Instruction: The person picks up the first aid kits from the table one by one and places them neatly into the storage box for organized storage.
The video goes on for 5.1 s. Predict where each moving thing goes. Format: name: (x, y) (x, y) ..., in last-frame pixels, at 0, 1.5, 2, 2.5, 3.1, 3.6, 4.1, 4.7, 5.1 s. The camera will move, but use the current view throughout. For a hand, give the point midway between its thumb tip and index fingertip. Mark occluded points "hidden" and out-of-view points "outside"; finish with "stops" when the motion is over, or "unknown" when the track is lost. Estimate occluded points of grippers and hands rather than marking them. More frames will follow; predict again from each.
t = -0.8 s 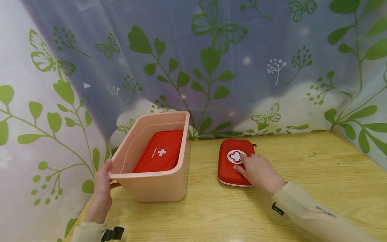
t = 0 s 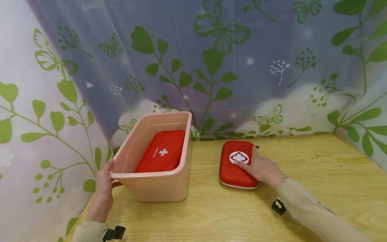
red hard-shell first aid case with round white emblem: (239, 163) (236, 165) (235, 160) (235, 156) (235, 150) (235, 142) (235, 136) (234, 131) (232, 127)
right hand: (243, 153) (239, 154) (239, 150) (240, 146) (240, 139) (242, 131) (242, 125) (241, 121) (240, 118)

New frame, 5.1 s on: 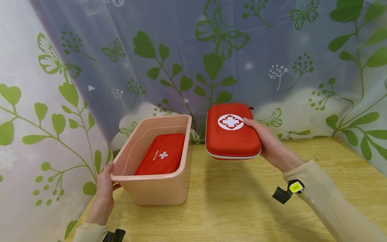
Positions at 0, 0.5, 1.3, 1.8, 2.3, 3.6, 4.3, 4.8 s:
red hard-shell first aid case with round white emblem: (232, 130) (228, 127) (212, 121) (203, 121) (193, 123) (167, 129) (158, 144) (160, 152)
right hand: (239, 120) (235, 117) (220, 113) (211, 114) (203, 115) (176, 120) (166, 129) (164, 143)

